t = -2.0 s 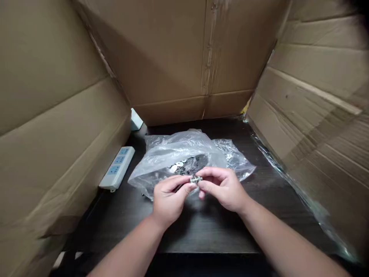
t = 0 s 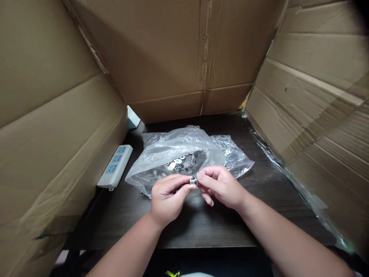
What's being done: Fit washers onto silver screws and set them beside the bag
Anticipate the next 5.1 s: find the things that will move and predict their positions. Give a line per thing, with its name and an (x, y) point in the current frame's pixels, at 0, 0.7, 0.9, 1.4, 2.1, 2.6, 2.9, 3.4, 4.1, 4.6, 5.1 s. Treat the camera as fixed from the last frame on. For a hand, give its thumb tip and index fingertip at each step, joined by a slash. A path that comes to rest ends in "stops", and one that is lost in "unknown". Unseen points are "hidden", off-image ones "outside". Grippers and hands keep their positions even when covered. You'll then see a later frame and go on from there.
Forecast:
left hand: (194, 186)/(196, 181) (194, 185)/(194, 181) (194, 185)/(194, 181) (192, 182)/(191, 178) (191, 182)/(191, 177) (194, 185)/(196, 180) (193, 183)/(193, 178) (196, 186)/(200, 182) (194, 186)/(197, 181) (191, 181)/(191, 176) (195, 186)/(198, 181)
right hand: (197, 175)/(200, 189) (197, 178)/(196, 188) (197, 169)/(201, 190) (196, 182)/(192, 180) (195, 182)/(192, 177) (198, 168)/(199, 187) (198, 183)/(195, 177) (196, 172)/(203, 189) (196, 181)/(197, 184) (197, 177)/(193, 171) (196, 177)/(200, 189)

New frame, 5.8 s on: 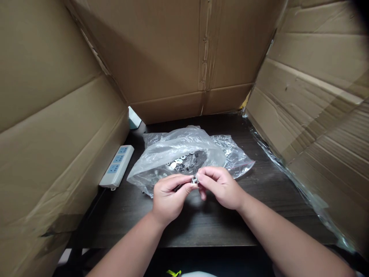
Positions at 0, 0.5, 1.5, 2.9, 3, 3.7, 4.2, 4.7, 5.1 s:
left hand: (197, 184)/(197, 180) (192, 181)/(192, 176) (192, 183)/(192, 177) (191, 181)/(190, 175) (191, 180)/(190, 175) (191, 182)/(191, 176) (194, 185)/(194, 177) (190, 181)/(190, 174) (194, 187)/(198, 178)
right hand: (196, 176)/(200, 189) (196, 181)/(195, 176) (196, 179)/(195, 179) (196, 181)/(194, 174) (195, 181)/(194, 176) (196, 182)/(194, 179) (196, 175)/(198, 189) (195, 181)/(194, 176) (197, 176)/(199, 188)

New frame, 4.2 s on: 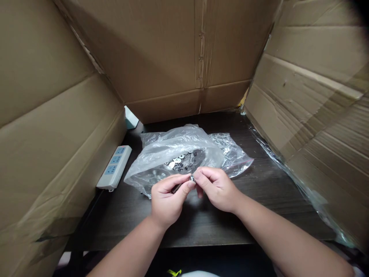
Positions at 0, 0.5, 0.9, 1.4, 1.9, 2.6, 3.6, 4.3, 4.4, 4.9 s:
silver screw with washer: (192, 178) (192, 175) (193, 179) (197, 183) (196, 181) (173, 192) (143, 200) (140, 194) stops
left hand: (192, 185)/(192, 177) (188, 181)/(188, 174) (192, 187)/(196, 178) (195, 192)/(202, 182) (195, 189)/(199, 183) (170, 199)/(170, 191) (141, 205)/(140, 198) (125, 195)/(126, 197) (124, 202)/(128, 203) (180, 163)/(193, 168)
right hand: (194, 175)/(196, 189) (193, 181)/(192, 176) (195, 176)/(198, 188) (193, 174)/(202, 192) (193, 172)/(200, 192) (188, 195)/(184, 195) (189, 190)/(188, 189) (188, 189)/(189, 191) (188, 189)/(189, 191) (200, 188)/(195, 186)

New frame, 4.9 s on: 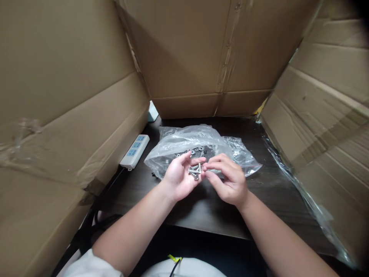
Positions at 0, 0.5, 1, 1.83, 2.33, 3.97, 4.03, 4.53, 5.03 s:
handful of silver screws: (195, 172) (192, 169) (198, 179) hidden hidden hidden hidden hidden hidden
silver screw: hidden hidden (206, 166) (188, 176) (193, 184) (181, 165) (181, 166) (183, 176) (186, 174)
metal washer: hidden hidden hidden hidden hidden (181, 164) (182, 165) (183, 175) (186, 175)
left hand: (193, 152)/(204, 158) (191, 154)/(200, 157) (205, 165)/(207, 173) (189, 177)/(194, 182) (190, 187)/(198, 189) (180, 165)/(183, 164) (180, 165)/(184, 165) (180, 176)/(185, 181) (183, 177)/(189, 176)
right hand: (208, 175)/(205, 171) (199, 179)/(195, 177) (207, 176)/(204, 170) (202, 170)/(196, 169) unknown

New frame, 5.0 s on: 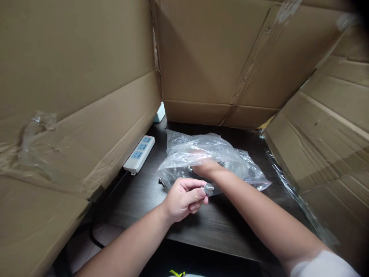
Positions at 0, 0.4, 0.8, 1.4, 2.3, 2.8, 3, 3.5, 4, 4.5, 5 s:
left hand: (207, 191)/(211, 190) (208, 189)/(209, 180) (208, 187)/(207, 177) (207, 185)/(207, 179) (205, 185)/(209, 181) (207, 189)/(213, 184) (207, 190)/(215, 184) (206, 186)/(209, 182) (205, 185)/(207, 180) (209, 188)/(213, 185) (208, 186)/(210, 183)

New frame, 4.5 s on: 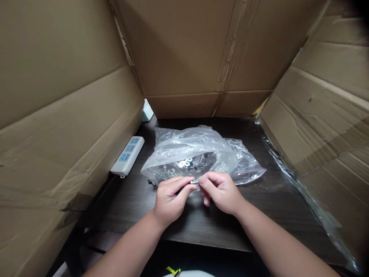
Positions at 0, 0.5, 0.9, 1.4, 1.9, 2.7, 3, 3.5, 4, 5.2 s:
right hand: (199, 179)/(202, 192) (198, 186)/(196, 181) (206, 175)/(196, 181) (198, 182)/(197, 193) (199, 182)/(197, 182) (202, 173)/(202, 187) (203, 179)/(198, 169) (203, 174)/(200, 188) (199, 182)/(198, 187) (204, 174)/(198, 179)

